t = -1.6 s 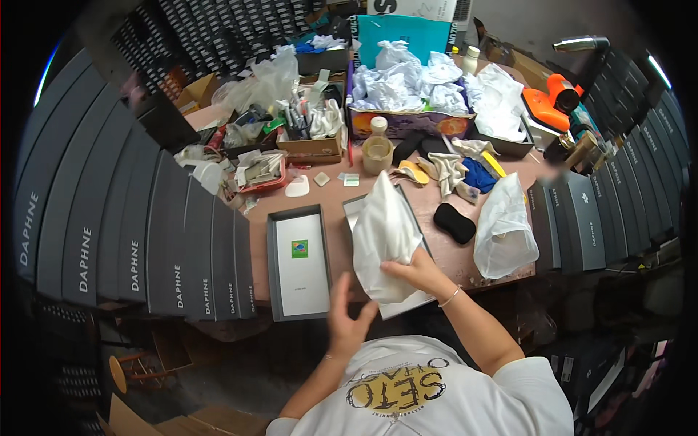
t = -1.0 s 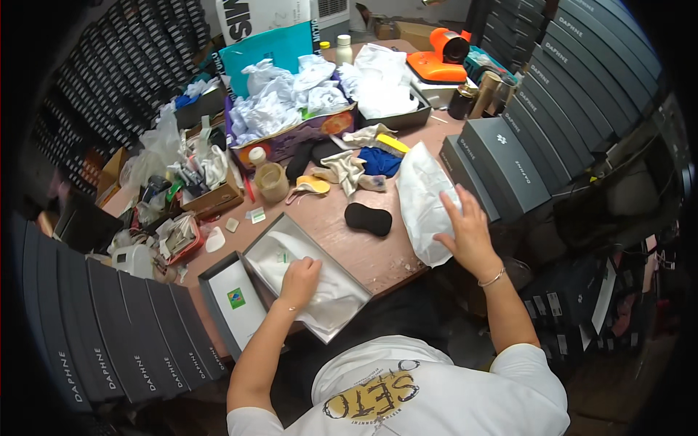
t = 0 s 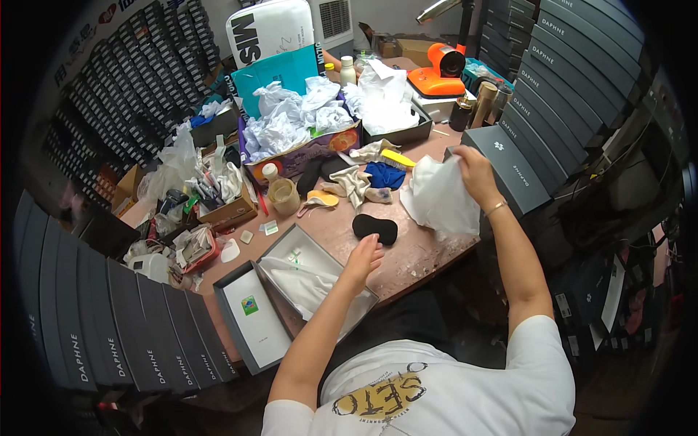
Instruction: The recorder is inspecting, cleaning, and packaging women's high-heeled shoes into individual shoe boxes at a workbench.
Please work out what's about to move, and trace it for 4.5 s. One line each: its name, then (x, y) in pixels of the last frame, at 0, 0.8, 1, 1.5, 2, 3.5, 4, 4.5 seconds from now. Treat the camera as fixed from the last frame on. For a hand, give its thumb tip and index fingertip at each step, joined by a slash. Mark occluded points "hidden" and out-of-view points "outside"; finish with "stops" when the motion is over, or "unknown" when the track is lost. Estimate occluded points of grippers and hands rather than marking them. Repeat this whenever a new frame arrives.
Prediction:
shoe wrapped in white bag: (441, 198) (374, 225) (329, 236) (312, 269) (306, 235) hidden hidden hidden
grey shoe box base: (314, 283) (314, 283) (314, 283) (314, 283) (314, 283) (294, 308) (303, 308) (503, 158)
grey shoe box lid: (252, 316) (252, 316) (252, 316) (252, 316) (252, 316) (319, 288) (308, 299) (503, 146)
left hand: (370, 237)/(374, 237) (332, 241)/(288, 214) (294, 250)/(302, 239) (314, 288)/(301, 281) (316, 270)/(289, 247) (297, 336)/(275, 323) (275, 325)/(290, 318) (419, 278)/(407, 233)
right hand: (461, 161)/(455, 154) (440, 259)/(424, 226) (357, 268)/(355, 252) (332, 287)/(333, 272) (341, 295)/(330, 258) (338, 287)/(342, 256) (320, 286)/(325, 270) (529, 131)/(524, 129)

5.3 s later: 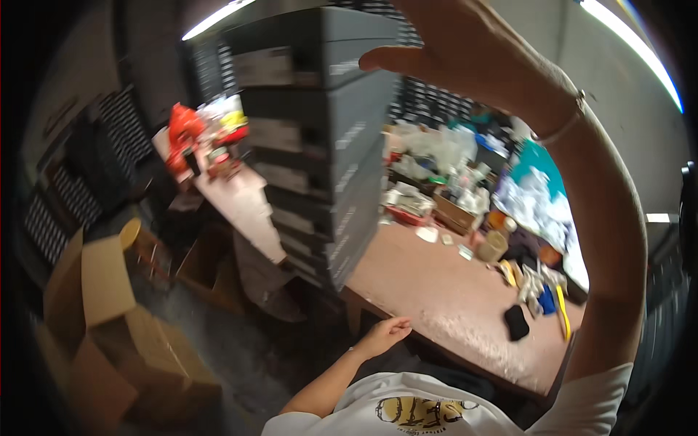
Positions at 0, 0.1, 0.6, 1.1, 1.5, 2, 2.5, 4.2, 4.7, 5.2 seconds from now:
grey shoe box base: (300, 63) (273, 67) (301, 58) (442, 294) (449, 314) (470, 308) stops
grey shoe box lid: (327, 27) (276, 29) (337, 36) (456, 287) (454, 309) (410, 285) (396, 292) stops
white high-heeled shoe: hidden hidden hidden hidden hidden hidden hidden (446, 308) (457, 303) (497, 304)
white fabric shoe bag: hidden hidden hidden hidden hidden (479, 302) (475, 303) (441, 303) (446, 293) (415, 242)
left hand: (406, 330)/(408, 321) (393, 334)/(395, 325) (467, 308)/(469, 292) (419, 263)/(425, 265) (424, 313)/(426, 313) (399, 305)/(401, 275) (450, 322)/(454, 312) (407, 273)/(424, 278) (397, 247)/(415, 244) (436, 281)/(428, 270)
right hand: (376, 59)/outside (335, 65)/(282, 16) (322, 76)/(305, 56) (480, 361)/(485, 352) (466, 347)/(466, 352) (423, 335)/(431, 314) (478, 304)/(476, 294) (475, 320)/(483, 302) (486, 323)/(491, 300) (518, 313)/(518, 302)

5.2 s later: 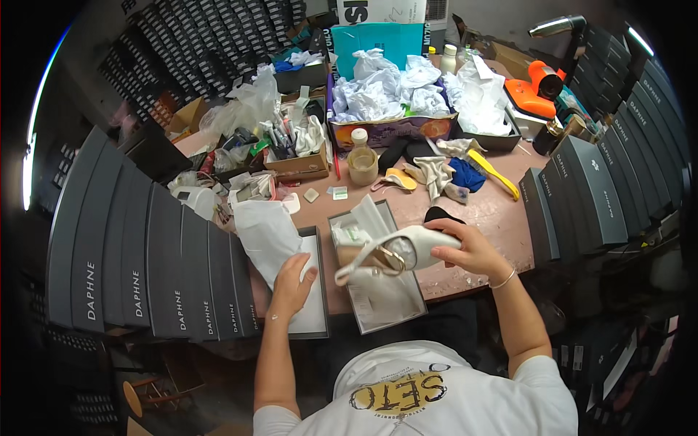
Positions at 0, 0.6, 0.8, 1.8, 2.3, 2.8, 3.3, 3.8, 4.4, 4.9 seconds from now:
white high-heeled shoe: (399, 252) (353, 289) (351, 293) (350, 321) (356, 332) (361, 325) (351, 331) (347, 322) (348, 320) (333, 312)
white fabric shoe bag: (270, 242) (293, 244) stops
crumpled white paper wad: hidden (353, 299) (351, 293) (371, 243) (371, 243) (371, 243) (371, 243) (371, 243) (346, 275) (326, 308)
left hand: (317, 269)/(307, 255) (360, 322)/(363, 296) (360, 316)/(359, 291) (305, 290)/(322, 276) (316, 299)/(329, 292) (325, 287)/(342, 278) (319, 297)/(325, 287) (338, 316)/(345, 308) (344, 323)/(355, 313) (342, 330)/(335, 305)
right hand: (432, 249)/(427, 230) (364, 315)/(358, 296) (358, 298)/(349, 282) (328, 327)/(339, 313) (333, 349)/(345, 335) (348, 321)/(349, 312) (338, 316)/(331, 296) (378, 271)/(370, 258) (352, 285)/(341, 261) (349, 326)/(333, 314)

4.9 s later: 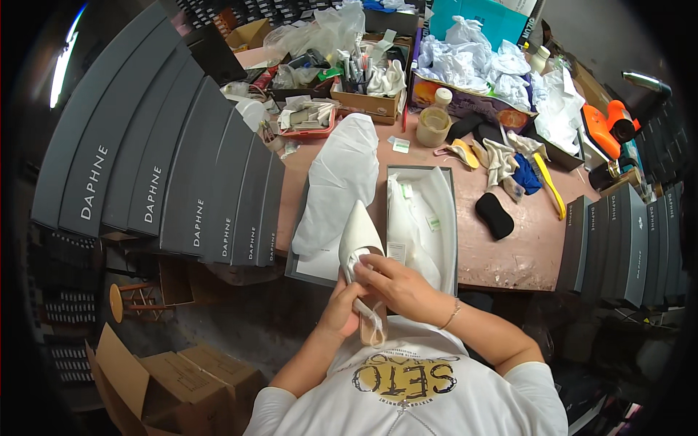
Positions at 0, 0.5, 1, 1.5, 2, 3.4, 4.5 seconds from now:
white high-heeled shoe: (363, 267) (373, 254) (358, 245) (359, 250) (367, 256) (400, 204) (388, 224)
crumpled white paper wad: (360, 262) (365, 236) hidden hidden hidden hidden hidden
off-white cleaning cloth: (499, 160) (499, 160) (499, 160) (499, 160) (499, 160) (481, 217) (424, 282)
left hand: (368, 289)/(366, 260) (364, 254)/(386, 253) (350, 248)/(389, 234) (348, 246)/(389, 237) (344, 268)/(369, 254) (390, 221)/(407, 224) (381, 245)/(399, 248)
right hand: (377, 287)/(366, 271) (368, 243)/(368, 194) (374, 316)/(370, 301) (375, 314)/(372, 300) (389, 303)/(382, 291) (496, 194)/(492, 178) (406, 298)/(395, 276)

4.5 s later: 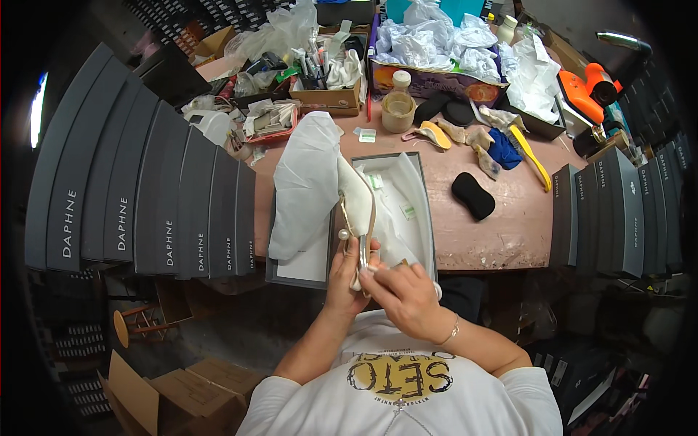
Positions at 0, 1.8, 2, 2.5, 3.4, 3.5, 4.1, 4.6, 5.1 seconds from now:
white high-heeled shoe: (356, 218) (334, 235) (338, 234) (343, 231) (294, 194) stops
off-white cleaning cloth: (398, 275) (398, 296) (372, 301) (342, 275) (463, 149) stops
white high-heeled shoe: hidden hidden hidden hidden hidden (382, 211) (375, 193) (395, 225) (409, 240)
white fabric shoe bag: (393, 218) (393, 218) (393, 218) (393, 218) (393, 218) (383, 211) (366, 200) (371, 252) (385, 248)
left hand: (350, 241)/(369, 241) (309, 244)/(340, 233) (312, 255)/(343, 239) (313, 255)/(347, 246) (375, 269)/(378, 250) (375, 271)/(377, 258) (355, 247)/(361, 240) (331, 241)/(353, 238) (311, 214)/(335, 207)
right hand: (379, 294)/(364, 272) (401, 284)/(392, 274) (382, 312)/(368, 300) (350, 293)/(334, 279) (386, 256)/(392, 222) (394, 241)/(400, 210) (393, 234)/(393, 196) (418, 266)/(410, 235) (460, 256)/(458, 227)

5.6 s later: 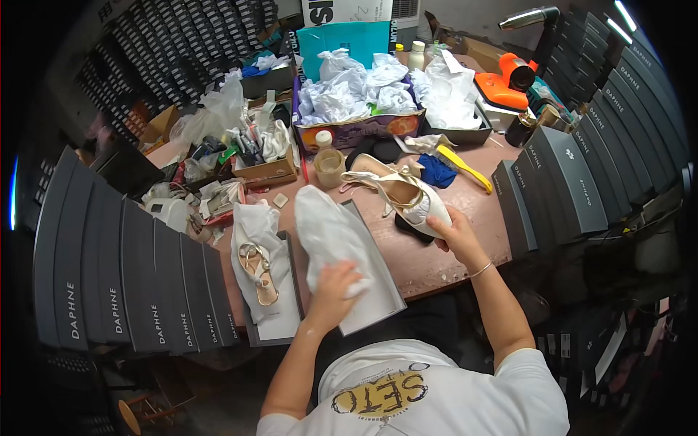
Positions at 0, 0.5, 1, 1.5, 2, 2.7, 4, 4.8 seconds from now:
white high-heeled shoe: (401, 194) (352, 291) (320, 294) (314, 298) (325, 325) (354, 331) (339, 334) (338, 315)
white fabric shoe bag: (330, 240) (340, 258) stops
crumpled white paper wad: hidden (353, 278) (353, 242) (340, 242) stops
left hand: (353, 296)/(348, 280) (347, 302)/(356, 281) (313, 306)/(309, 286) (281, 308)/(299, 287) (281, 285)/(292, 280) (315, 289)/(329, 279) (303, 293)/(313, 287) (299, 282)/(318, 276)
right hand: (430, 220)/(429, 214) (365, 263)/(362, 238) (345, 261)/(347, 243) (296, 304)/(304, 297) (304, 343)/(314, 328) (361, 335)/(350, 320) (325, 322)/(316, 295) (348, 313)/(339, 309)

